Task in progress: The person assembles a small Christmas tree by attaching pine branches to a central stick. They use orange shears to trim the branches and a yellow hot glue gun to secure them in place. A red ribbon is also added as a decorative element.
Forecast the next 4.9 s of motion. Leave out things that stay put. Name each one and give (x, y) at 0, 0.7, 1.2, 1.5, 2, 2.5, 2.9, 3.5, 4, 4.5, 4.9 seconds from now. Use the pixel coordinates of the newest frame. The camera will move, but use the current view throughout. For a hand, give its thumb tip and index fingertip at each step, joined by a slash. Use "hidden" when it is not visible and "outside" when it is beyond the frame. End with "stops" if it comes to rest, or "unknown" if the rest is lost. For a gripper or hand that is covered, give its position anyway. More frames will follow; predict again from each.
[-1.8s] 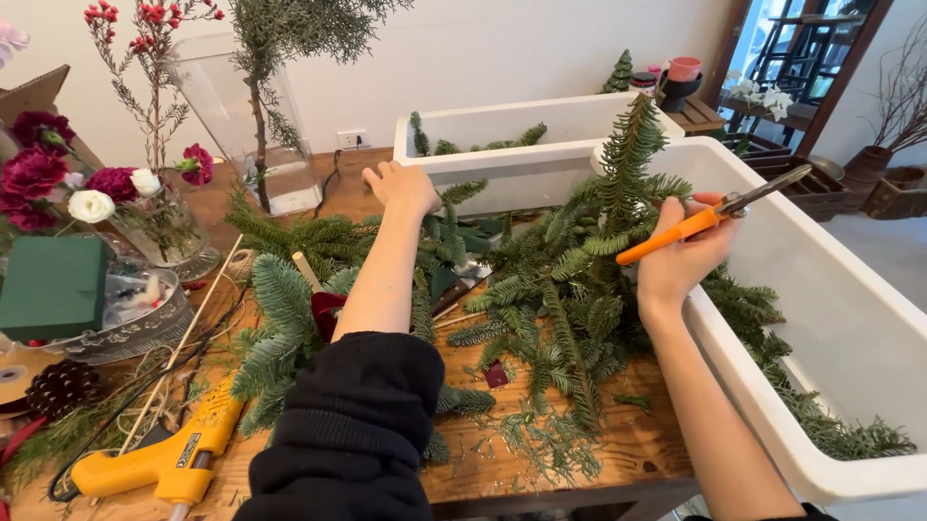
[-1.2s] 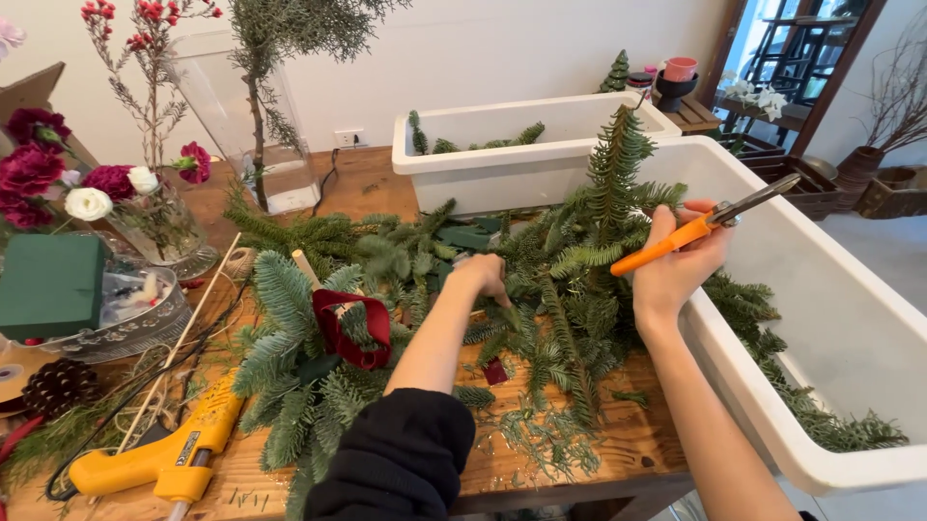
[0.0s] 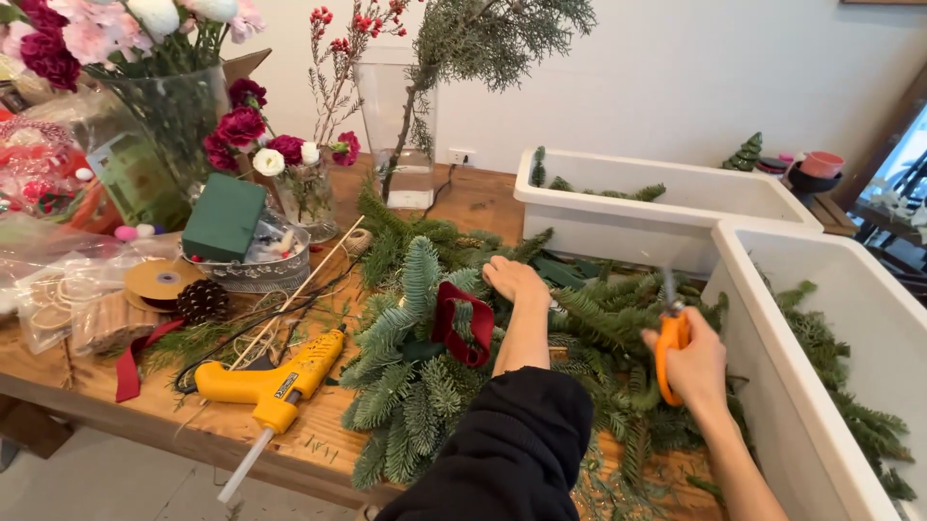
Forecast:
orange-handled shears: (672, 336) (687, 354) (727, 382) (743, 443) (745, 484) (717, 476) (692, 512) outside outside outside outside
large green fir branch: (616, 321) (622, 331) (665, 319) (672, 359) (688, 408) (639, 393) stops
forked blue-green fir sprig: hidden hidden (689, 248) (708, 294) (684, 357) (651, 361) (600, 375) (581, 440) (615, 468) (585, 430) (611, 449)
left hand: (522, 286)/(517, 285) (578, 227)/(560, 222) (707, 251)/(703, 248) (724, 313)/(713, 318) (695, 401)/(671, 336) (661, 391)/(636, 336) (633, 383)/(615, 360) (603, 470)/(598, 436) (558, 444)/(556, 384) (593, 462)/(586, 463) (610, 477)/(585, 450)
right hand: (642, 336)/(662, 327) (652, 359)/(668, 349) (696, 350)/(685, 368) (734, 387)/(684, 403) (778, 418)/(694, 441) (734, 409)/(661, 446) (689, 442)/(640, 485) outside (667, 513)/(699, 520) outside outside

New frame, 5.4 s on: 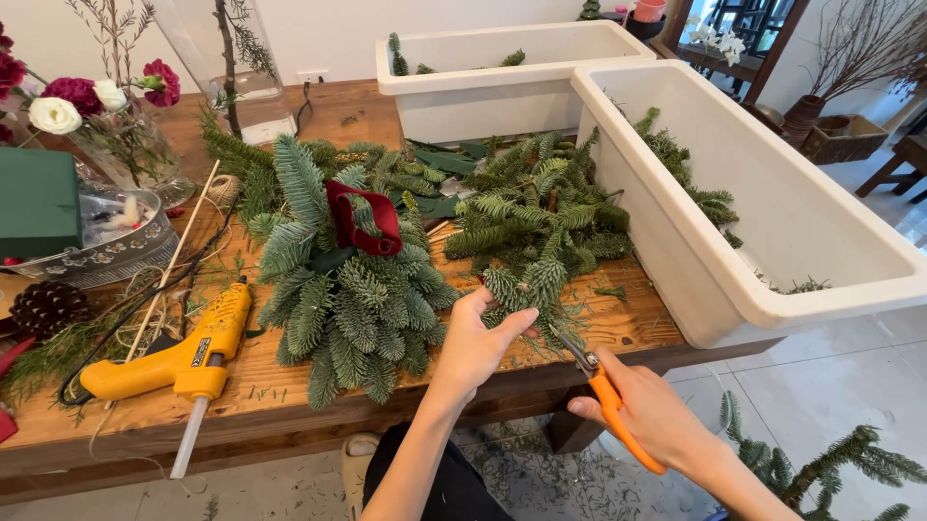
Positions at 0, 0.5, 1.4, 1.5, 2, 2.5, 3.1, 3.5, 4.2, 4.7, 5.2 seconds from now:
orange-handled shears: (605, 394) (620, 404) (608, 308) (601, 297) (613, 291) stops
small fir Christmas tree: (352, 287) (352, 287) (352, 287) (352, 287) (352, 287) (338, 308) (371, 309) (391, 296) (394, 293) (386, 294) (387, 289)
dark red velvet ribbon loop: (364, 219) (364, 219) (364, 219) (364, 219) (364, 219) (372, 231) (385, 216) (375, 212) (358, 206) (348, 208) (347, 208)
forked blue-green fir sprig: (527, 287) (523, 286) (505, 258) (492, 255) (477, 250) (475, 210) (521, 200) (478, 167) (413, 189) (401, 186) (399, 187)
left hand: (535, 308)/(517, 316) (528, 297)/(519, 295) (507, 275)/(506, 266) (480, 282)/(474, 257) (434, 283)/(431, 235) (335, 208)/(349, 199) (367, 207)/(369, 198) (372, 185)/(373, 192) (291, 141)/(311, 146) (342, 183)/(362, 140) (351, 190)/(362, 151)
right hand: (565, 404)/(590, 373) (596, 380)/(594, 415) (597, 323)/(600, 279) (598, 318)/(600, 253) (473, 300)/(462, 310) (458, 258)/(445, 245) (489, 238)/(488, 204) (478, 198)/(483, 186) (453, 230)/(413, 226) (435, 232)/(410, 228) (426, 223)/(418, 222)

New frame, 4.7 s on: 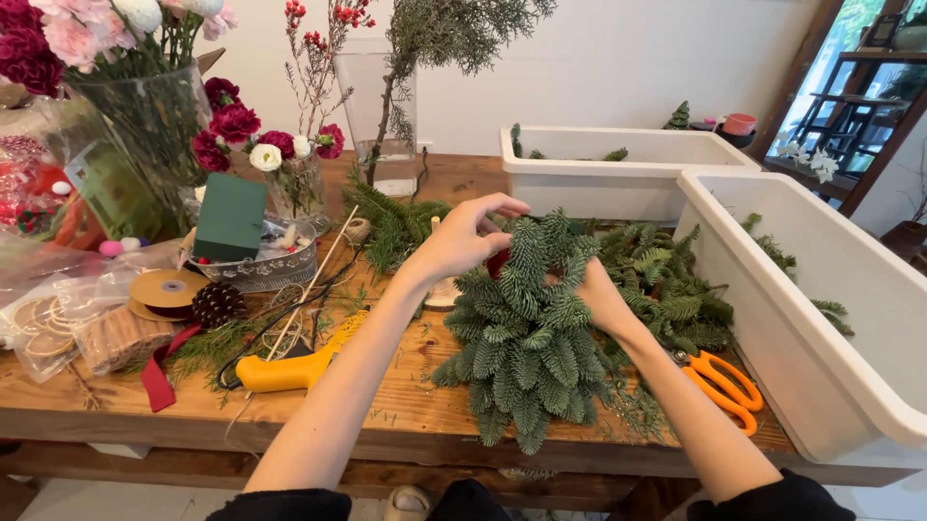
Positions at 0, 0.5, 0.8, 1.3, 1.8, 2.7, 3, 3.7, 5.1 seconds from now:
left hand: (507, 241)/(528, 210) (507, 248)/(519, 218) (505, 253)/(518, 217) (512, 240)/(514, 224) (517, 247)/(548, 235) (509, 243)/(517, 231) (515, 242)/(522, 228) stops
right hand: (564, 294)/(543, 287) (561, 286)/(558, 283) (551, 281)/(558, 280) (548, 266)/(572, 271) (578, 268)/(575, 308) (570, 301)/(529, 269) (566, 302)/(527, 270) (567, 299)/(530, 268) (571, 294)/(535, 262)

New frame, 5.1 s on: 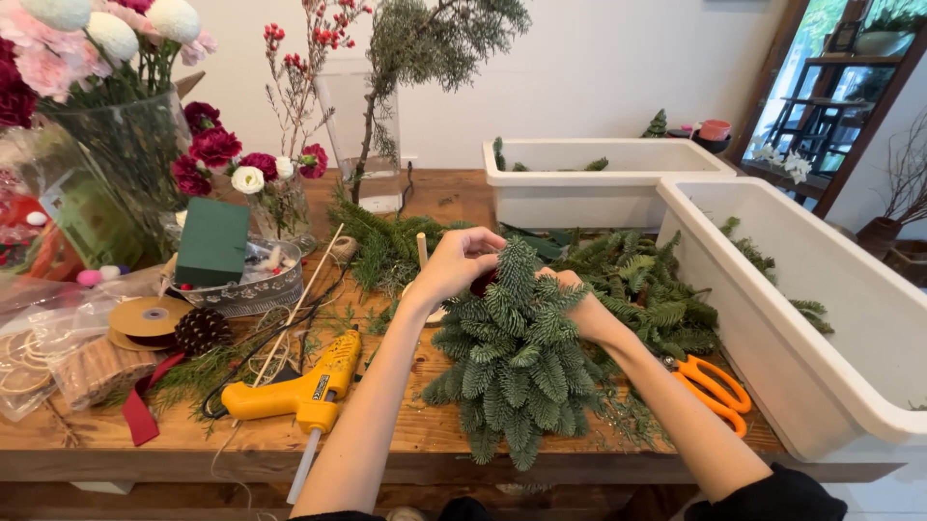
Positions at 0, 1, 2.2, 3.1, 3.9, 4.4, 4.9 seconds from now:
orange-handled shears: (707, 388) (707, 388) (694, 385) (750, 390) (597, 506) (723, 503) (760, 485)
small single fir sprig: hidden hidden (397, 324) (379, 309) (515, 399) (658, 406) (647, 382)
left hand: (496, 260)/(507, 246) (494, 276)/(504, 262) (394, 353)/(394, 342) (412, 331)/(410, 325) (528, 390)/(533, 391) (673, 403)/(690, 419) (669, 386)/(669, 393)
right hand: (555, 308)/(518, 277) (697, 349)/(685, 344) (685, 427)/(691, 385) (717, 386)/(711, 375) (600, 514)/(558, 491) (707, 469)/(681, 473) (738, 460)/(720, 468)

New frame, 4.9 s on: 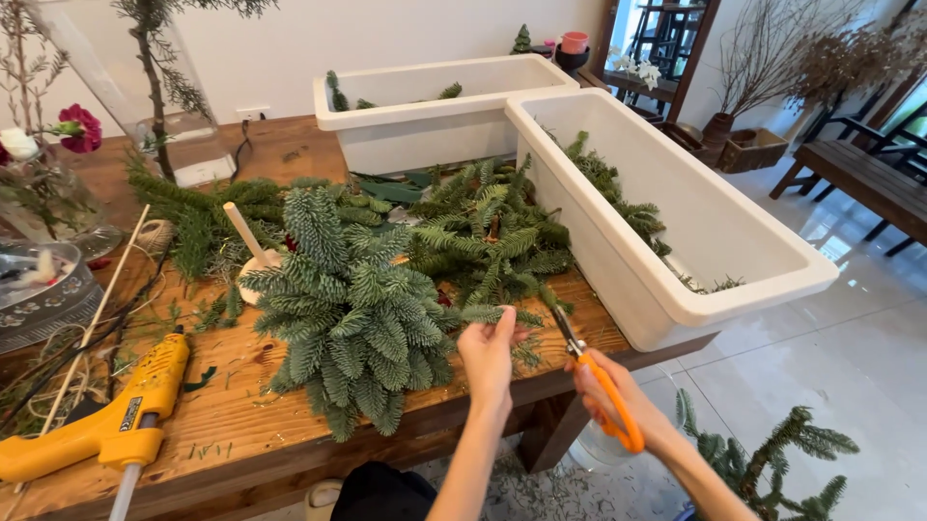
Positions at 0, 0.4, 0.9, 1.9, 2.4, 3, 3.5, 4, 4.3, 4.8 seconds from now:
orange-handled shears: (598, 384) (602, 384) (604, 382) (612, 372) (554, 332) stops
small fir Christmas tree: (348, 311) (348, 311) (348, 311) (348, 311) (348, 311) (344, 326) (354, 324) (353, 324) (360, 317) (372, 320)
dark red velvet ribbon loop: (291, 243) (291, 243) (291, 243) (291, 243) (291, 243) (293, 245) (303, 250) (294, 243) (317, 185) (326, 197)
small single fir sprig: (492, 314) (501, 310) (498, 311) (488, 293) (225, 422) (176, 275) (242, 252) (217, 261) (239, 250) (280, 248)
left hand: (512, 314)/(514, 319) (519, 312)/(520, 318) (523, 313)/(524, 318) (512, 298)/(513, 300) (292, 404)/(308, 396) (225, 279)/(216, 260) (273, 276)/(275, 271) (257, 270)/(264, 266) (260, 272)/(262, 246) (275, 305)/(295, 254)
right hand: (576, 368)/(565, 377) (569, 395)/(589, 379) (570, 389)/(590, 386) (581, 354)/(579, 388) (500, 276)/(495, 267) (307, 196)/(251, 238) (306, 231)/(270, 243) (239, 257)/(234, 252) (271, 191)/(257, 157) (350, 211)/(269, 211)

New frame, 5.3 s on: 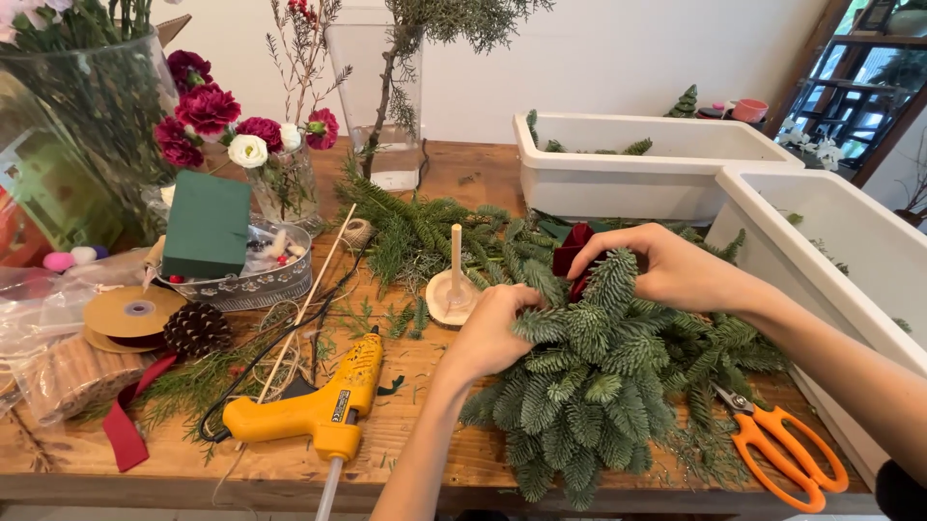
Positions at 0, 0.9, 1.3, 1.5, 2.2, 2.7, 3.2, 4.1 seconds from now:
small single fir sprig: (540, 281) (538, 287) (538, 287) (541, 289) (531, 306) (539, 304) (532, 311) (522, 320)
left hand: (535, 342)/(548, 319) (538, 341)/(548, 326) (537, 345)/(537, 298) (541, 345)/(541, 302) (539, 346)/(532, 341) (544, 341)/(538, 344) (549, 350)/(550, 331) (536, 350)/(534, 298)
right hand: (650, 283)/(566, 273) (643, 285)/(572, 279) (647, 286)/(575, 286) (647, 288)/(577, 286) (644, 283)/(570, 277) (630, 285)/(572, 279) (632, 285)/(567, 277) (607, 292)/(554, 288)

